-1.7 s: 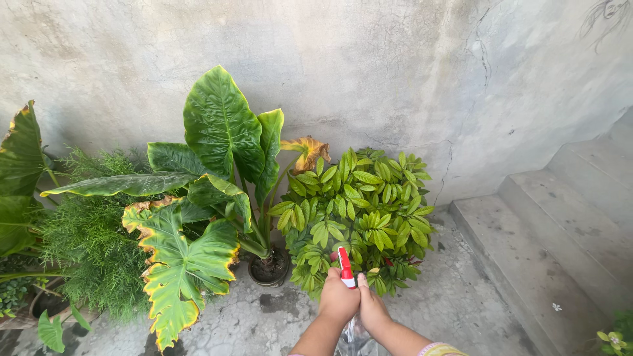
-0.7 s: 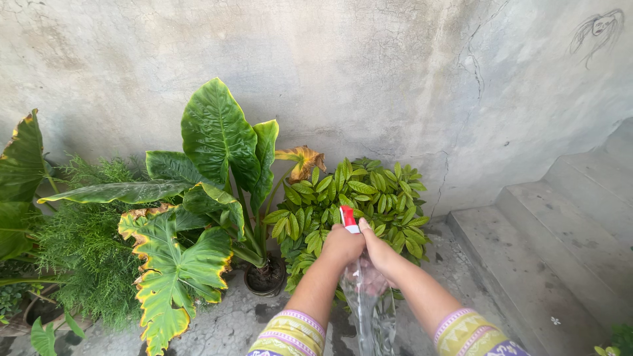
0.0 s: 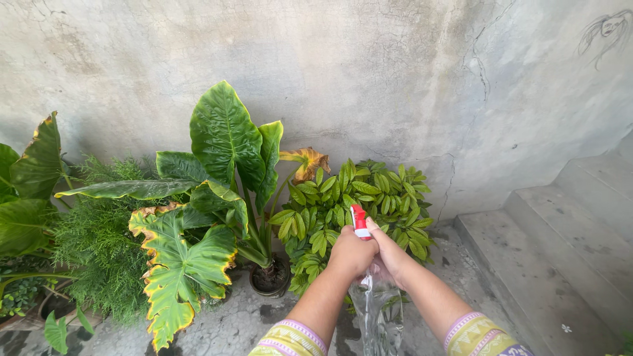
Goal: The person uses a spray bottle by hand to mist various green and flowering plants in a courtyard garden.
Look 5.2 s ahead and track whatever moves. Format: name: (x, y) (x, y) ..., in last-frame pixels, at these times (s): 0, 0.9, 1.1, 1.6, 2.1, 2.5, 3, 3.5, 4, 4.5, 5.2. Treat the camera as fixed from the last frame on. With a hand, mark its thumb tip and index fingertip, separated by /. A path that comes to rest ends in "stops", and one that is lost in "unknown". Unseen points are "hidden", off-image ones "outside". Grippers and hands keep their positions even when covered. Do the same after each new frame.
clear spray bottle with red and white nozzle: (375, 288) (353, 282) (339, 280) (293, 268) (251, 264) (228, 270) (210, 276) (213, 278) (225, 277) (223, 278) (198, 271)
left hand: (375, 244)/(356, 235) (352, 238)/(335, 231) (339, 238)/(322, 227) (292, 227)/(280, 217) (251, 222)/(241, 214) (229, 227)/(219, 213) (213, 233)/(208, 222) (217, 238)/(215, 226) (229, 236)/(230, 225) (229, 237)/(227, 226) (200, 229)/(197, 219)
right hand: (370, 222)/(352, 242) (344, 220)/(337, 243) (337, 217)/(319, 237) (292, 205)/(279, 229) (251, 200)/(241, 227) (227, 205)/(216, 228) (210, 214)/(202, 239) (213, 215)/(205, 242) (232, 217)/(223, 237) (229, 217)/(218, 238) (196, 211)/(188, 232)

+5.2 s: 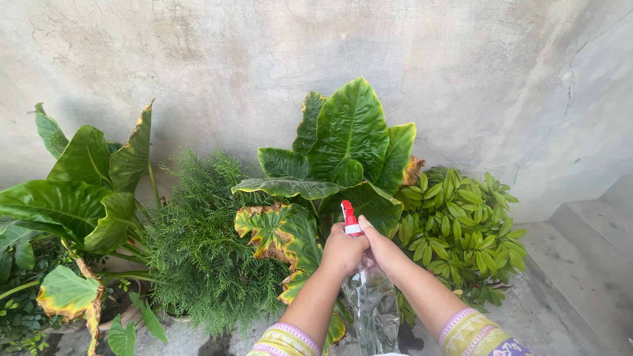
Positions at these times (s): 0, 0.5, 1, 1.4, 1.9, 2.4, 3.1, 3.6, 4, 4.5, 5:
clear spray bottle with red and white nozzle: (370, 284) (368, 274) (379, 242) (389, 214) (388, 212) (392, 219) (410, 241) (413, 251) (419, 244) (408, 237) (413, 230)
left hand: (367, 238)/(345, 225) (371, 228)/(351, 220) (381, 188)/(364, 169) (396, 151)/(380, 141) (394, 153)/(370, 146) (397, 166)/(377, 158) (414, 185)/(400, 185) (421, 199)/(401, 196) (432, 201)/(413, 187) (417, 202)/(385, 178) (430, 238)/(394, 197)
right hand: (363, 218)/(352, 241) (376, 211)/(347, 233) (396, 206)/(359, 231) (378, 219)/(407, 148) (378, 207)/(410, 149) (382, 215)/(413, 162) (400, 230)/(429, 180) (413, 222)/(421, 200) (394, 186)/(388, 190) (380, 189)/(376, 189) (386, 177)/(383, 176)

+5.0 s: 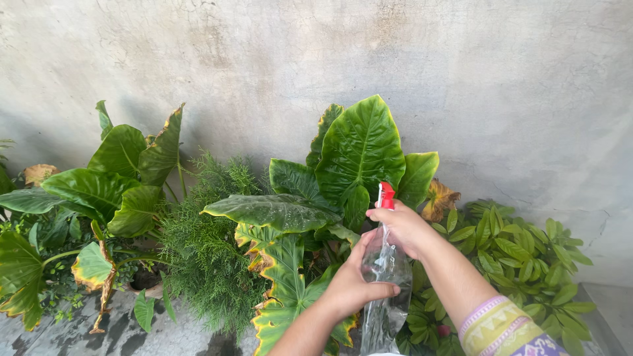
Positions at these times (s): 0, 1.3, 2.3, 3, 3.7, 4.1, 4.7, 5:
clear spray bottle with red and white nozzle: (386, 276) (370, 256) (292, 296) (274, 309) (276, 338) outside outside (225, 354)
left hand: (393, 292)/(373, 234) (382, 248)/(355, 210) (284, 296)/(292, 249) (263, 310)/(278, 264) (266, 341)/(272, 289) outside/(265, 322) outside/(240, 321) outside/(219, 304)
right hand: (371, 210)/(373, 207) (359, 186)/(363, 180) (308, 225)/(321, 220) (292, 238)/(307, 231) (288, 258)/(300, 252) (283, 286)/(295, 278) (266, 279)/(280, 270) (245, 266)/(261, 257)

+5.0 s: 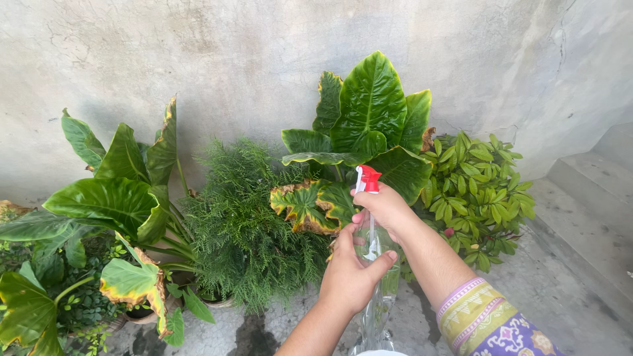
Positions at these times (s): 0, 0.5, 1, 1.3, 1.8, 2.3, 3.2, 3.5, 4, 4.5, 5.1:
clear spray bottle with red and white nozzle: (375, 261) (346, 255) (319, 254) (309, 254) (320, 262) (335, 272) (331, 284) (325, 284) (337, 291) (354, 297) (348, 295)
left hand: (393, 259)/(355, 226) (357, 252)/(325, 221) (326, 249)/(300, 221) (312, 249)/(293, 218) (320, 258)/(308, 225) (333, 268)/(324, 230) (331, 281)/(318, 245) (324, 281)/(312, 247) (337, 286)/(326, 252) (352, 294)/(346, 254) (347, 291)/(341, 253)
right hand: (354, 196)/(355, 192) (332, 192)/(333, 186) (307, 193)/(307, 189) (301, 195)/(307, 188) (319, 199)/(327, 199) (338, 209)/(346, 208) (334, 225)/(343, 223) (327, 226)/(335, 223) (345, 231)/(352, 228) (364, 238)/(371, 235) (357, 236)/(363, 235)

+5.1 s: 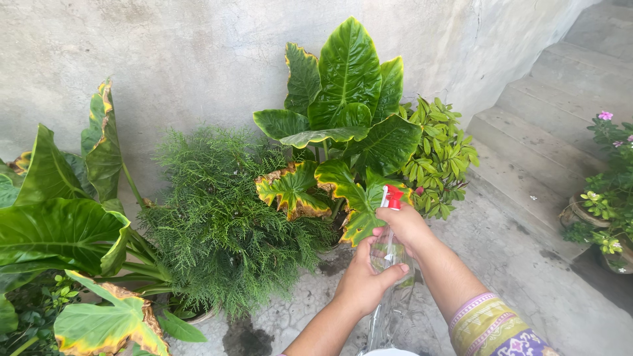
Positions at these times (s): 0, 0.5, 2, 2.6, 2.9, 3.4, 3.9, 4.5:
clear spray bottle with red and white nozzle: (391, 272) (375, 269) (329, 242) (328, 241) (315, 237) (306, 240) (301, 239) (288, 243)
left hand: (407, 269)/(376, 233) (390, 268)/(354, 233) (346, 236)/(306, 222) (345, 234)/(305, 215) (329, 235)/(289, 216) (315, 236)/(280, 213) (308, 236)/(275, 213) (293, 239)/(262, 217)
right hand: (378, 212)/(380, 209) (357, 207)/(359, 205) (297, 196)/(296, 193) (294, 193)/(290, 189) (286, 190)/(288, 185) (283, 188)/(288, 182) (282, 189)/(282, 182) (266, 192)/(267, 187)

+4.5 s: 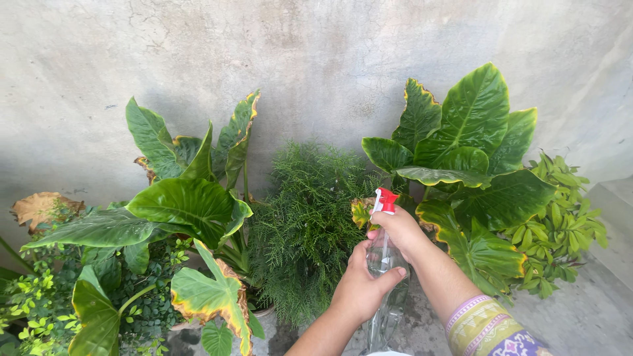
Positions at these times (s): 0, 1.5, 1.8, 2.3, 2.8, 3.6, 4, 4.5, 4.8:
clear spray bottle with red and white nozzle: (387, 274) (332, 280) (322, 284) (317, 283) (323, 283) (312, 287) (307, 288) stops
left hand: (403, 274)/(368, 241) (336, 282)/(313, 251) (325, 285)/(304, 254) (319, 282)/(299, 251) (325, 282)/(309, 250) (316, 286)/(296, 256) (311, 286)/(289, 257) stops
right hand: (372, 217)/(371, 212) (326, 226)/(333, 221) (319, 230)/(322, 225) (314, 229)/(318, 224) (321, 228)/(327, 223) (307, 234)/(313, 229) (302, 236)/(306, 234) stops

